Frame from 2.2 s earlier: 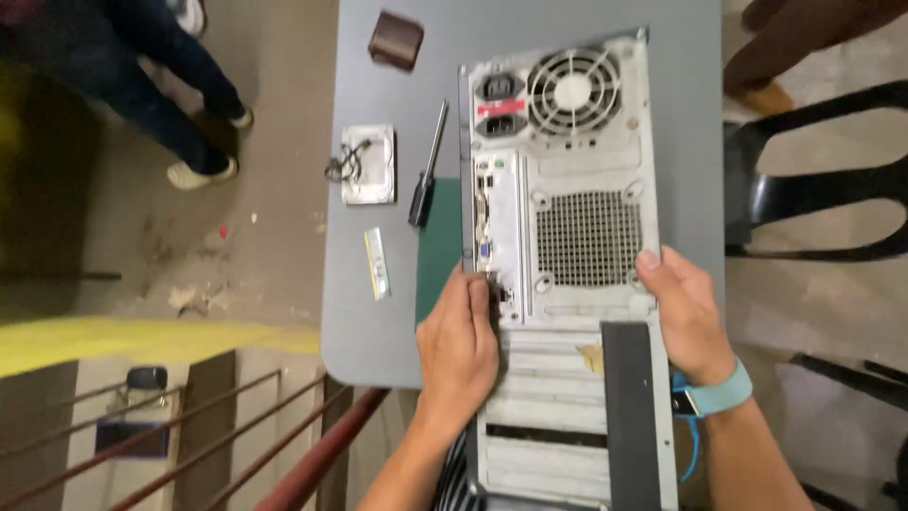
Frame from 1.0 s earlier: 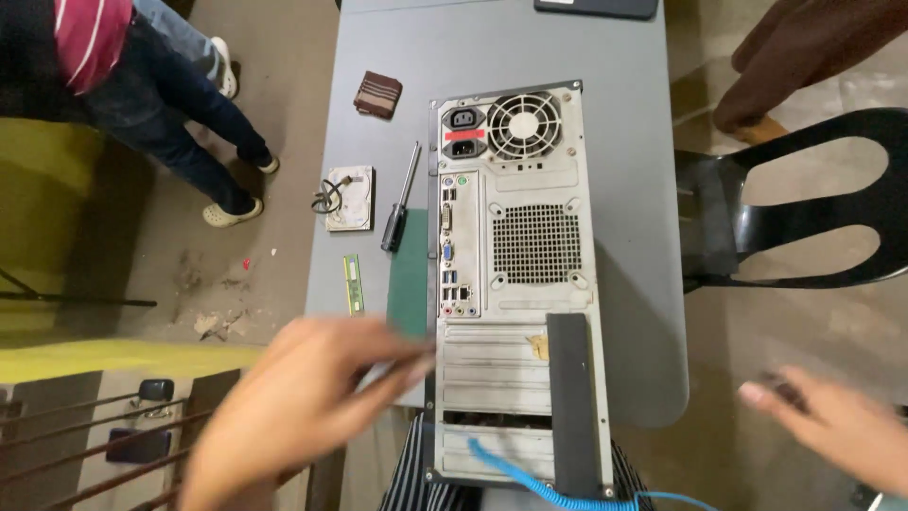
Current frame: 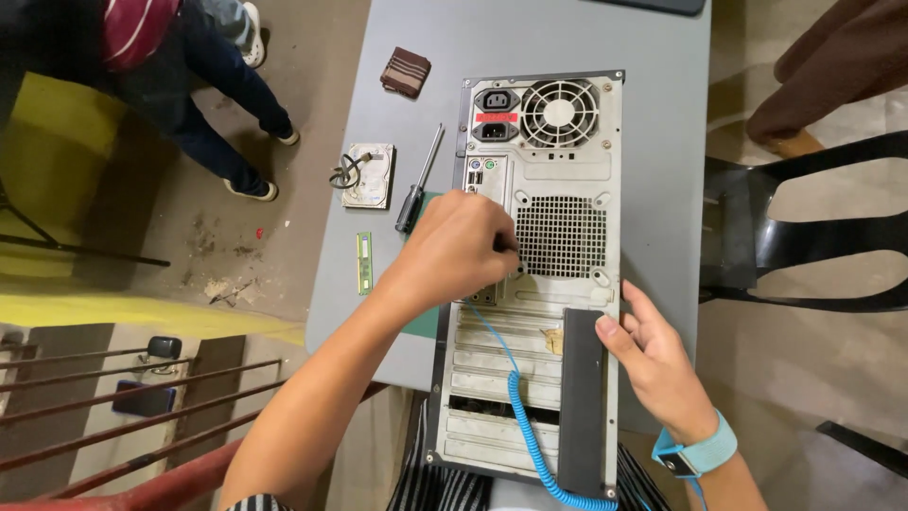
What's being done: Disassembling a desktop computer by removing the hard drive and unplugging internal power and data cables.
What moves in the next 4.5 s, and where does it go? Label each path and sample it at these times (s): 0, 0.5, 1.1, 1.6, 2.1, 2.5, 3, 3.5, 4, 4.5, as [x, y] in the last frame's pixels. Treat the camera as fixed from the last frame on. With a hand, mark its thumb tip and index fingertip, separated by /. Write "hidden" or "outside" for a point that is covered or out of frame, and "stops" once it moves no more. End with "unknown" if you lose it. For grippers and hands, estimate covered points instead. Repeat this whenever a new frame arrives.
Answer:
alligator clip on blue coiled cord: [505, 247] [509, 258] hidden hidden [495, 247] [507, 253] [517, 243] [527, 232] [539, 221] [539, 221]
left hand: [495, 258]/[502, 265] [498, 261]/[483, 259] [496, 257]/[485, 258] [496, 255]/[500, 265] [497, 256]/[500, 226] [499, 255]/[469, 260] [494, 206]/[472, 218] [493, 225]/[503, 238] [530, 209]/[474, 238] [416, 225]/[398, 219]
right hand: [603, 318]/[605, 272] [603, 324]/[610, 276] [603, 326]/[611, 278] [602, 323]/[605, 275] [603, 325]/[611, 279] [605, 324]/[603, 279] [606, 328]/[610, 283] [602, 327]/[605, 283] [603, 328]/[605, 285] [645, 343]/[664, 283]

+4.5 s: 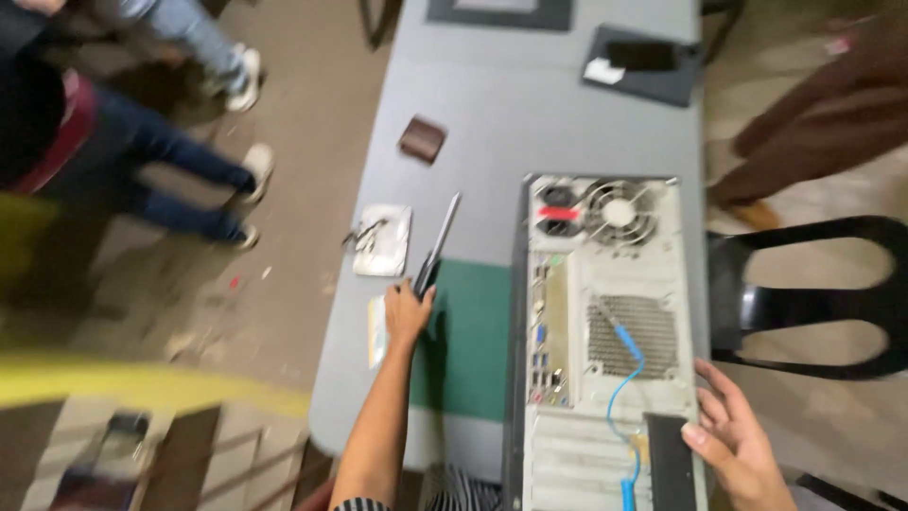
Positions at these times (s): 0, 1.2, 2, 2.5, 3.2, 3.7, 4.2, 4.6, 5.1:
black-handled screwdriver: [431, 261] outside [867, 69] [857, 74] [887, 88] outside [869, 108] [839, 112] [843, 133]
left hand: [431, 288]/[410, 280] outside [862, 44]/outside [841, 68]/outside [901, 48]/outside outside [825, 163]/[860, 55] [837, 186]/[815, 72] [826, 189]/[756, 147]
right hand: [696, 429]/[702, 365] [716, 192]/[708, 200] [703, 192]/[688, 206] [704, 202]/[700, 199] [697, 212]/[687, 216] [855, 160]/[882, 119] outside [870, 14]/outside [855, 21]/[898, 25]

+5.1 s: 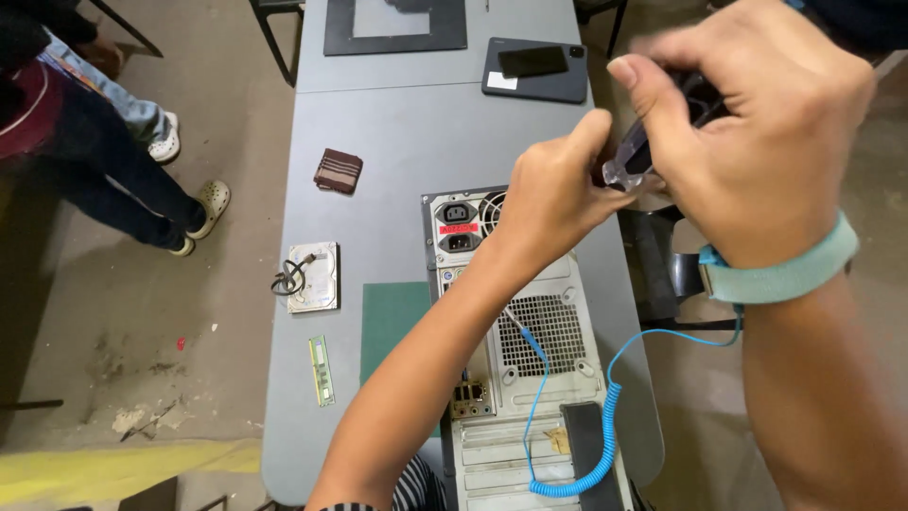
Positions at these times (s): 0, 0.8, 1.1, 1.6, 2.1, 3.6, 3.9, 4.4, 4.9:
black-handled screwdriver: [633, 153] [629, 122] [624, 168] [620, 135] [618, 104] [592, 124] [600, 109] [614, 94] [618, 103]
left hand: [659, 190]/[598, 160] [596, 222]/[567, 217] [603, 241]/[584, 230] [591, 232]/[590, 226] [571, 234]/[562, 235] [571, 237]/[549, 235] [575, 236]/[539, 231] [551, 246]/[554, 237] [555, 245]/[542, 237]
right hand: [630, 52]/[660, 54] [613, 39]/[665, 4] [643, 124]/[665, 96] [625, 52]/[642, 48] [584, 87]/[653, 10] [566, 127]/[669, 22] [556, 134]/[666, 10] [591, 118]/outside [552, 117]/[666, 5]

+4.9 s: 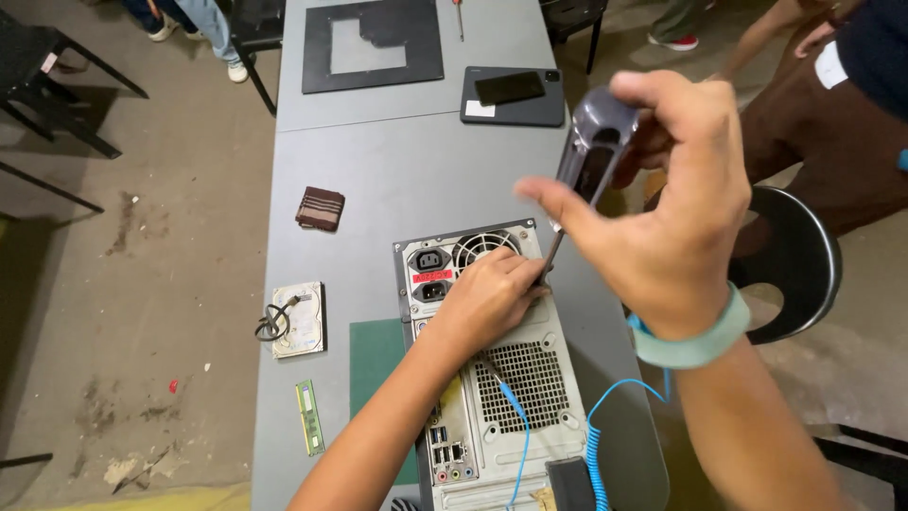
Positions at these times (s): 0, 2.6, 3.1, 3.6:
green RAM stick: [309, 416] [309, 416] [311, 391] [304, 401]
left hand: [541, 289]/[527, 282] [328, 466]/[311, 462] [327, 400]/[314, 394] [356, 296]/[345, 284]

